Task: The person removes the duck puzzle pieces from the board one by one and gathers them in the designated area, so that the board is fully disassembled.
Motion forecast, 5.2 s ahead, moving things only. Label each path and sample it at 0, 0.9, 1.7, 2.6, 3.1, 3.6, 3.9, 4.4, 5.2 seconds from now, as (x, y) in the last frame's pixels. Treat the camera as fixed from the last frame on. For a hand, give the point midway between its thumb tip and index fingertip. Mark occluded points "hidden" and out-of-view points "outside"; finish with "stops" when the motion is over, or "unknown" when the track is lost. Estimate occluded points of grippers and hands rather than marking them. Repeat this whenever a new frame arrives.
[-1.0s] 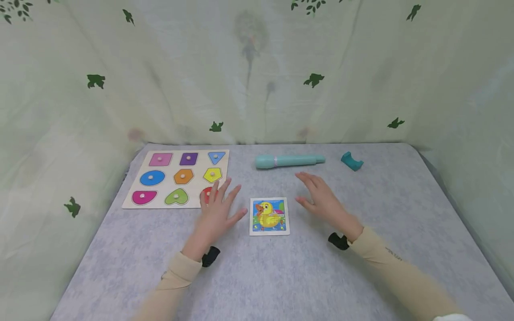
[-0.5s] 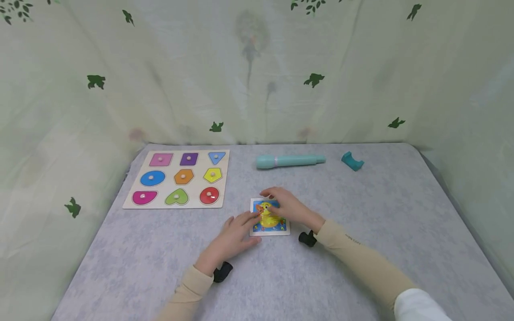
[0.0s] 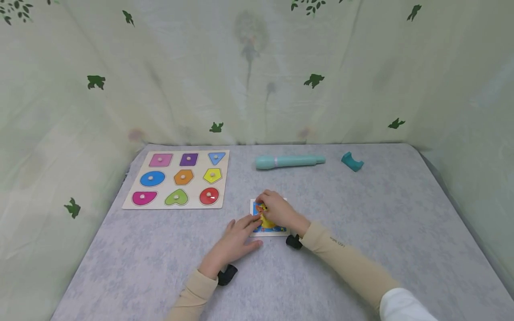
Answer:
blue puzzle piece with orange beak: (257, 207) (259, 207) (265, 201) (305, 198) stops
right hand: (252, 207) (253, 207) (257, 197) (299, 193) (291, 193) (260, 208) stops

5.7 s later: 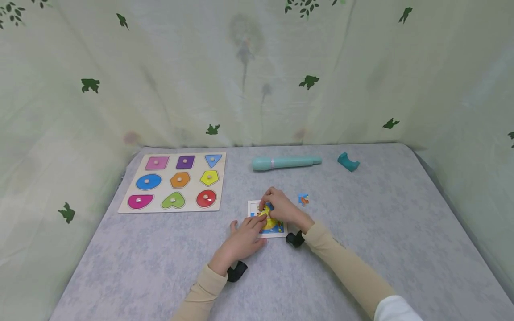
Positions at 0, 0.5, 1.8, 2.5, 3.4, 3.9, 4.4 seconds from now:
duck head puzzle piece: (267, 208) (265, 207) (315, 198) stops
blue and green corner puzzle piece: (277, 207) (277, 207) (277, 207) (277, 207) (277, 207) (278, 206) (308, 199)
right hand: (260, 211) (258, 209) (309, 196) (301, 196) (269, 213) (270, 203) (301, 194)

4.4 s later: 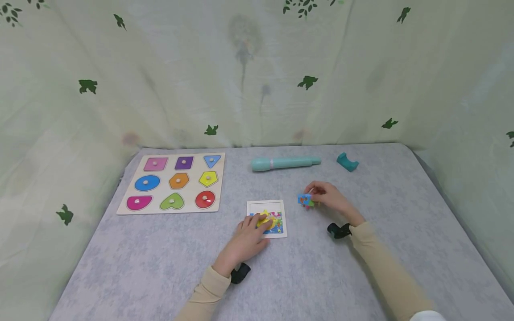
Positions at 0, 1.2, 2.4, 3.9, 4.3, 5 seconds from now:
blue and green corner puzzle piece: (307, 200) (323, 197) (328, 200) stops
pink and yellow duck tail puzzle piece: (276, 217) (276, 217) (276, 215) (328, 213) stops
right hand: (300, 195) (312, 196) (268, 214) (320, 210) (296, 209) (261, 215)

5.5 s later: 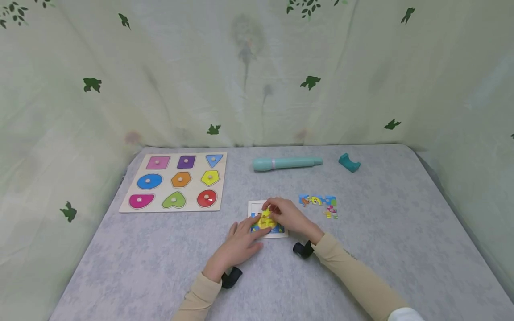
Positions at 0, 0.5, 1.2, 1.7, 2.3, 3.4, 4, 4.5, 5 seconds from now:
yellow duck body puzzle piece: (266, 217) (296, 211) (316, 212) stops
blue and yellow duck chest puzzle piece: (255, 216) (255, 216) (255, 216) (255, 216) (255, 216) (267, 215) (305, 212) stops
right hand: (260, 212) (289, 206) (310, 206) (303, 206) (257, 216) (260, 212) (296, 208) (295, 209) (290, 210)

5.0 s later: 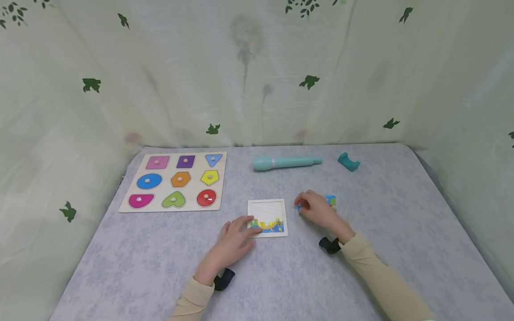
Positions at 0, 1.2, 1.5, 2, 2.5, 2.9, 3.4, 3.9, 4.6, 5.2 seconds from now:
blue water corner puzzle piece: (279, 226) (278, 227) (279, 224) (316, 224) (332, 226) stops
yellow and blue duck belly puzzle piece: (268, 227) (268, 227) (268, 227) (268, 227) (268, 227) (268, 227) (268, 227) (266, 227) (269, 226) (314, 224)
right hand: (290, 209) (269, 223) (270, 220) (308, 218) (324, 220) (324, 221) (287, 221) (263, 226) (263, 223) (307, 221)

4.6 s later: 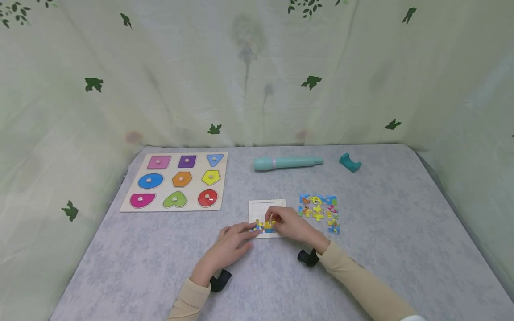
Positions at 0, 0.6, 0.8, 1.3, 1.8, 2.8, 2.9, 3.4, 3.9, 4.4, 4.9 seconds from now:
yellow and blue duck belly puzzle piece: (270, 226) (315, 225) (317, 226) (317, 226) (317, 226) (318, 227) (318, 227) (318, 227) hidden hidden hidden
blue corner puzzle piece with green leaves: (258, 226) (258, 226) (258, 226) (258, 226) (258, 226) (256, 227) (256, 227) (259, 227) (292, 220) (305, 225) (304, 225)
right hand: (264, 223) (308, 222) (310, 222) (310, 223) (294, 222) (250, 225) (249, 225) (252, 222) (285, 214) (297, 221) (297, 220)

